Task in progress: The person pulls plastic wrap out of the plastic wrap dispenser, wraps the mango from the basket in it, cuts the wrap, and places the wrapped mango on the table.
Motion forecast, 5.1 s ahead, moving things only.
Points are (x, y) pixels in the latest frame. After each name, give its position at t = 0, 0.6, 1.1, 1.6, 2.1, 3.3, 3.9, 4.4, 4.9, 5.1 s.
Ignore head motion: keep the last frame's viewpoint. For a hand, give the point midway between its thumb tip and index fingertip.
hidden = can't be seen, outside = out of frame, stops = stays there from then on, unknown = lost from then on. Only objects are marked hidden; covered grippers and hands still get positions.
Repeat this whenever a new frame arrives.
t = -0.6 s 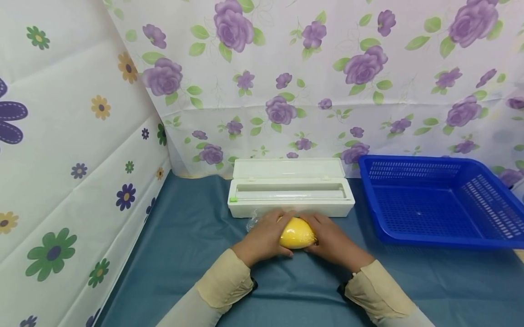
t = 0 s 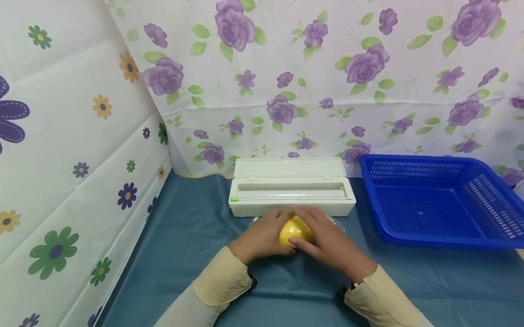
yellow mango in plastic wrap: (296, 233) (300, 233) (306, 229) (313, 229) (314, 231) (305, 222) stops
left hand: (292, 231) (300, 233) (299, 229) (301, 229) (302, 231) (299, 212) (291, 203) (287, 201) stops
right hand: (287, 223) (299, 215) (314, 202) (320, 201) (325, 205) (315, 203) stops

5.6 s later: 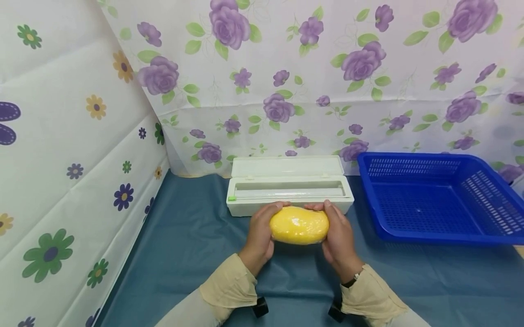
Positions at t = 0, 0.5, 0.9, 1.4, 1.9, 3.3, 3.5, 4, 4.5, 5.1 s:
yellow mango in plastic wrap: (299, 225) (297, 228) (297, 228) (297, 223) (296, 221) (294, 222) (294, 224) (294, 229) (293, 233) (292, 236)
left hand: (282, 202) (281, 204) (280, 204) (279, 200) (279, 196) (283, 204) (287, 213) (285, 223) (284, 228) (283, 230)
right hand: (315, 203) (315, 207) (316, 207) (309, 199) (306, 203) (296, 221) (296, 222) (294, 226) (293, 229) (293, 232)

